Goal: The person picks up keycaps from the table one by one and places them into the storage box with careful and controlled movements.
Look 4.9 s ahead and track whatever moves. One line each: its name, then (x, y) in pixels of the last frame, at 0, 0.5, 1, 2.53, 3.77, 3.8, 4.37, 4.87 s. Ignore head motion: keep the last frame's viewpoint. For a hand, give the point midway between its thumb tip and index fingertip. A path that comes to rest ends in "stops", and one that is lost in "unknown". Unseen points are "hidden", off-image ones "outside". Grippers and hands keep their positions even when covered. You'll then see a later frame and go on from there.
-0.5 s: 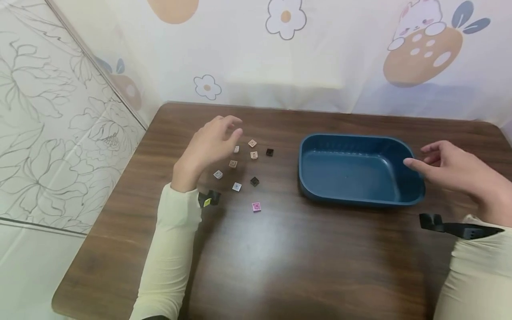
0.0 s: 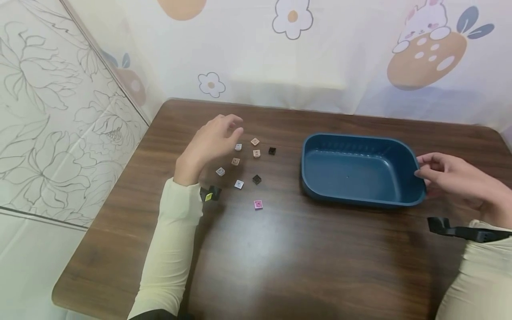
tan keycap: (235, 161) (235, 161) (235, 161) (237, 161) (243, 157) (244, 156) (257, 148) (269, 144)
left hand: (248, 126) (246, 139) (243, 159) (243, 162) (248, 160) (249, 160) (261, 153) (273, 149)
right hand: (427, 164) (423, 168) (424, 168) (418, 167) stops

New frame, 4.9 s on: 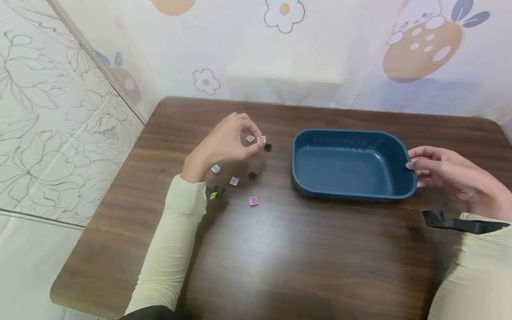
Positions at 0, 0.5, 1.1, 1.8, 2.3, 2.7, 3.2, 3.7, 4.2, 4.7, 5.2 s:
tan keycap: (262, 140) (279, 138) (302, 142) (311, 145) (322, 150) (329, 157) (328, 161) (329, 160) (326, 163) (323, 162) (319, 162)
left hand: (267, 145) (287, 142) (308, 146) (318, 149) (330, 153) (336, 160) (335, 163) (336, 163) (337, 163) (336, 158) (317, 142)

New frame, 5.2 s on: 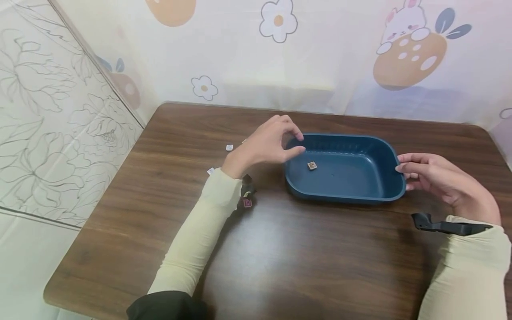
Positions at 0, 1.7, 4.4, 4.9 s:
left hand: (309, 146) (239, 147) (241, 145) (244, 144)

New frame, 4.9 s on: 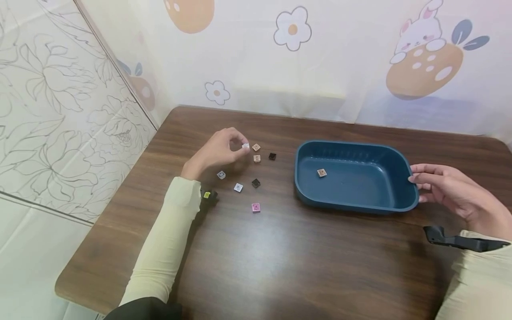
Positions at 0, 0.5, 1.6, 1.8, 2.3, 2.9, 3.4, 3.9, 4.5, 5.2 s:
white keycap: (246, 146) (249, 145) (261, 145) (263, 145) (269, 146) (277, 147) (283, 148) (289, 150) (300, 151) (312, 155)
left hand: (255, 148) (259, 147) (270, 148) (272, 149) (279, 148) (287, 150) (293, 150) (299, 153) (310, 154) (322, 159)

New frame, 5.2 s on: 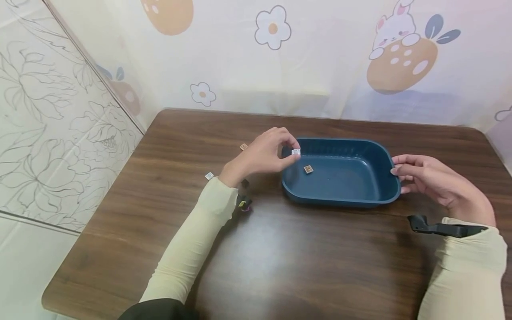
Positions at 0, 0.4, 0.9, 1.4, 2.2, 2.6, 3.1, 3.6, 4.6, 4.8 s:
white keycap: (296, 153) (304, 155) (312, 157) (320, 160) (319, 160) (334, 168) stops
left hand: (306, 156) (313, 159) (322, 161) (330, 163) (330, 163) (326, 158) (310, 151) (289, 142) (258, 148) (257, 150)

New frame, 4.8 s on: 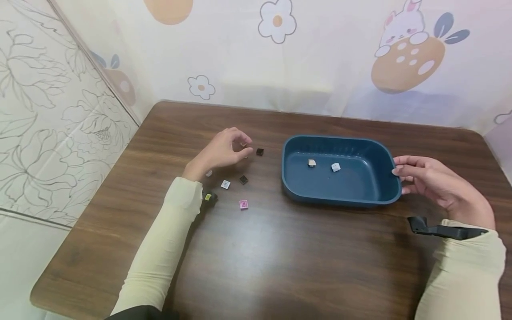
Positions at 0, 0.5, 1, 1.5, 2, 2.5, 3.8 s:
left hand: (258, 147) (255, 151) (253, 154) stops

